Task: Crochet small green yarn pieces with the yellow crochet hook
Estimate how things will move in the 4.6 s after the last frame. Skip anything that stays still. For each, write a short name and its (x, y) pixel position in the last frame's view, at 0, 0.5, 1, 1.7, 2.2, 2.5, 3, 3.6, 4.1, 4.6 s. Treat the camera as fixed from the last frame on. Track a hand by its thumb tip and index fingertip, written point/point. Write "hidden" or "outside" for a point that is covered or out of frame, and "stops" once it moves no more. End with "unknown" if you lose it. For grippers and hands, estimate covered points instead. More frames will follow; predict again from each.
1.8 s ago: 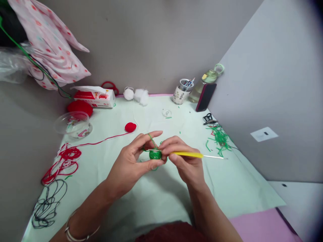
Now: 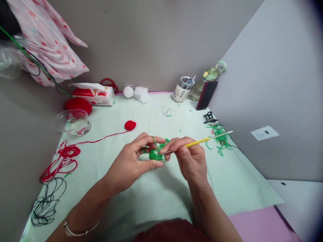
yellow crochet hook: (198, 143) (187, 189) (207, 164) (199, 143) (190, 138) (195, 141) (203, 161) (197, 144) (199, 157) (187, 192)
small green crochet piece with trailing yarn: (155, 155) (158, 147) (158, 152) (150, 155) (154, 153) (164, 151) (162, 155) (156, 155) (154, 157) (162, 148)
left hand: (166, 162)/(166, 142) (161, 147)/(163, 135) (164, 156)/(164, 131) (153, 143)/(169, 139) (155, 142)/(167, 136) (163, 149)/(166, 132) (168, 162)/(166, 135) (167, 162)/(166, 135) (166, 162)/(166, 139) (163, 147)/(164, 132)
right hand: (181, 147)/(170, 151) (166, 158)/(159, 153) (175, 153)/(172, 150) (182, 145)/(177, 146) (182, 138)/(176, 143) (182, 140)/(177, 142) (172, 149)/(168, 147) (178, 147)/(170, 148) (172, 156)/(162, 157) (169, 156)/(163, 154)

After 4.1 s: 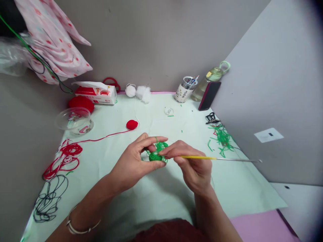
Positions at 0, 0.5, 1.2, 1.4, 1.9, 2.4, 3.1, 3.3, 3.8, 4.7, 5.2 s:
yellow crochet hook: (203, 158) (191, 193) (205, 146) (202, 142) (202, 163) (200, 144) (200, 142) (203, 147) (200, 165) (207, 154) (199, 142)
small green crochet piece with trailing yarn: (156, 157) (165, 148) (154, 154) (152, 154) (164, 156) (161, 154) (159, 156) (158, 155) (156, 153) (156, 151) (153, 153)
left hand: (168, 162)/(169, 139) (166, 147)/(166, 132) (155, 145)/(168, 136) (153, 142)/(170, 140) (171, 162)/(171, 136) (169, 160)/(167, 132) (167, 160)/(166, 139) (166, 159)/(165, 138) (165, 156)/(162, 134) (161, 151)/(164, 132) (155, 142)/(167, 138)
right hand: (175, 156)/(165, 157) (171, 157)/(167, 154) (185, 146)/(179, 146) (188, 142)/(181, 144) (173, 151)/(169, 150) (183, 144)/(176, 146) (183, 147)/(174, 151) (180, 148)/(171, 151) (169, 157)/(160, 155) (183, 149)/(178, 148) (185, 142)/(178, 144)

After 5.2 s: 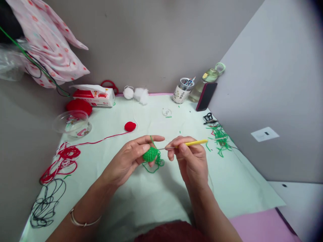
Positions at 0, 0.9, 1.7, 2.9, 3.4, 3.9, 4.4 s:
yellow crochet hook: (194, 143) (190, 144) (188, 151) (192, 144) (193, 148) (188, 163) (184, 185)
small green crochet piece with trailing yarn: (150, 155) (159, 158) (157, 156) (153, 157) (150, 156) (147, 155) (148, 151)
left hand: (152, 143)/(163, 139) (162, 159)/(166, 137) (166, 160)/(160, 131) (160, 160)/(159, 132) (159, 157)/(158, 132) (153, 154)/(156, 132) (153, 153)/(153, 128)
right hand: (180, 143)/(174, 145) (179, 144)/(173, 146) (169, 149)/(163, 150) (176, 148)/(167, 152) (171, 150)/(162, 152) (162, 159)/(153, 160) (161, 161)/(151, 158)

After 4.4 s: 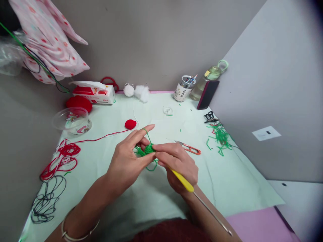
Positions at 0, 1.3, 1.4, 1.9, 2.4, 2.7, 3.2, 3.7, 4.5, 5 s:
yellow crochet hook: (186, 184) (204, 160) (203, 158) (196, 147) (191, 141) (190, 140) (190, 139) (190, 144) (204, 150) (204, 169)
small green crochet piece with trailing yarn: (149, 149) (153, 149) (152, 149) (147, 155) (153, 147) (152, 149) (152, 151) (157, 151) stops
left hand: (154, 151)/(154, 126) (163, 153)/(159, 127) (160, 152)/(158, 127) (152, 144)/(164, 137) (156, 147)/(160, 132) (154, 145)/(161, 134) (154, 146)/(164, 137) (163, 157)/(163, 132) (161, 156)/(164, 133) (162, 149)/(167, 134)
right hand: (162, 159)/(153, 156) (177, 152)/(171, 148) (177, 151)/(171, 148) (179, 148)/(172, 147) (178, 138)/(172, 141) (178, 137)/(172, 141) (181, 139)/(175, 143) (177, 143)/(172, 144) (182, 148)/(172, 149) (174, 153)/(168, 149)

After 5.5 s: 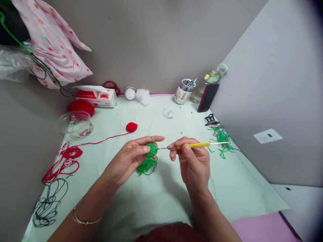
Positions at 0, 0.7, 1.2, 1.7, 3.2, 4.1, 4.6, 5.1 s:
yellow crochet hook: (197, 145) (193, 148) (176, 150) (162, 156) (163, 169) (198, 164) (189, 155) (191, 154)
small green crochet piece with trailing yarn: (151, 151) (161, 150) (151, 162) (135, 167) (139, 175) (151, 177) (155, 159) (153, 169)
left hand: (153, 146)/(163, 138) (162, 145)/(168, 136) (152, 158)/(157, 148) (143, 170)/(145, 156) (139, 175)/(141, 151) (151, 173)/(160, 154) (157, 154)/(158, 143) (156, 158)/(159, 148)
right hand: (183, 143)/(176, 145) (173, 142)/(167, 141) (159, 150)/(152, 150) (148, 158)/(144, 155) (145, 170)/(141, 170) (180, 161)/(171, 163) (169, 153)/(162, 154) (175, 152)/(168, 155)

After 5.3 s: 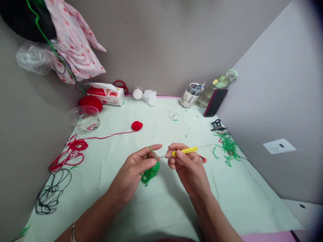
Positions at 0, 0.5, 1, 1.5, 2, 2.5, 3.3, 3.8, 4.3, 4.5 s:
yellow crochet hook: (185, 151) (192, 159) (172, 188) (182, 170) (182, 156) (192, 161) (192, 153) (162, 154) (100, 141) (108, 149)
small green crochet piece with trailing yarn: (153, 168) (156, 168) (156, 168) (159, 171) (158, 176) (152, 172) (152, 176) (143, 171) (122, 156) (127, 160)
orange thread snips: (201, 158) (201, 158) (201, 158) (201, 158) (201, 158) (201, 158) hidden hidden (185, 153) (166, 157)
left hand: (160, 158)/(161, 146) (158, 154)/(161, 148) (161, 155)/(159, 142) (162, 160)/(160, 143) (162, 161)/(162, 148) (158, 156)/(160, 150) (159, 163)/(163, 154) (150, 150)/(146, 160) (118, 143)/(118, 151) (123, 148)/(124, 156)
right hand: (176, 150)/(169, 151) (174, 156)/(167, 155) (163, 162)/(155, 157) (165, 159)/(157, 158) (170, 153)/(164, 156) (172, 158)/(165, 156) (181, 152)/(174, 156) (175, 159)/(172, 151) (186, 151)/(180, 152) (162, 159)/(160, 161)

